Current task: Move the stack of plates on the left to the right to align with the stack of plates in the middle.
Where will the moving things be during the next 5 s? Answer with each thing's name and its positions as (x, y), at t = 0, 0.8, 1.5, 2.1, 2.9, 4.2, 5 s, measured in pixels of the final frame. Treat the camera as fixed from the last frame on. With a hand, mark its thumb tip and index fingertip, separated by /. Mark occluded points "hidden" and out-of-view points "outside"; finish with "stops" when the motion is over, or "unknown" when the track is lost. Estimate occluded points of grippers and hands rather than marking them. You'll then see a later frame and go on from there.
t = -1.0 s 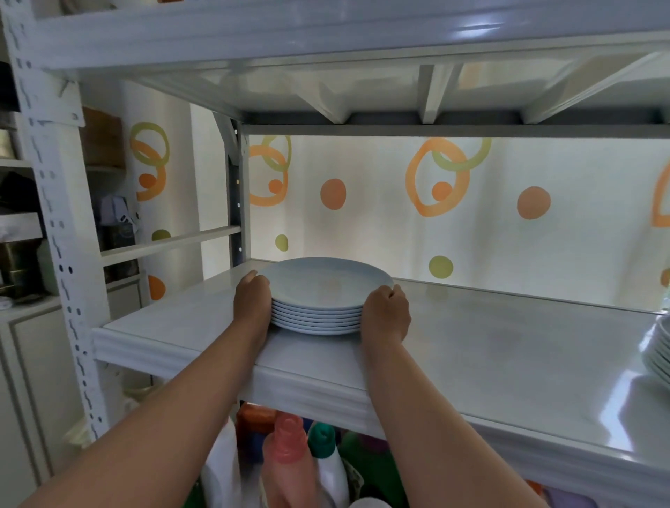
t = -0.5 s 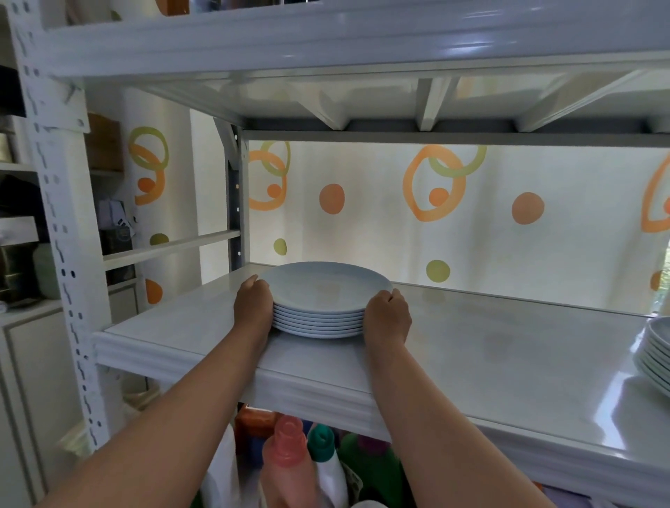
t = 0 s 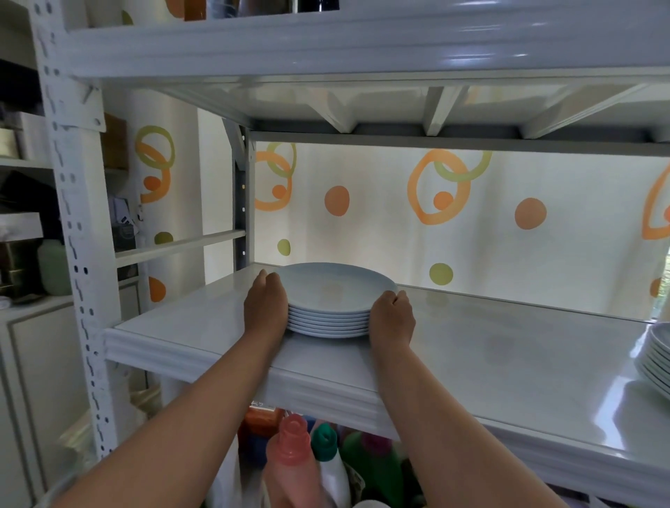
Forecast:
stack of pale blue plates: (331, 300) (317, 293) (317, 293) (317, 293) (317, 293) (331, 294) (346, 297)
stack of pale blue plates: (657, 358) (657, 358) (657, 358) outside (503, 325) (490, 322) (493, 321)
left hand: (268, 276)/(271, 275) (421, 276)/(415, 246) outside outside (447, 298)/(437, 290) (291, 260)/(279, 255) (298, 291)/(288, 275)
right hand: (396, 297)/(388, 296) (477, 288)/(475, 278) outside outside (599, 328)/(570, 331) (567, 319)/(553, 331) (576, 320)/(555, 326)

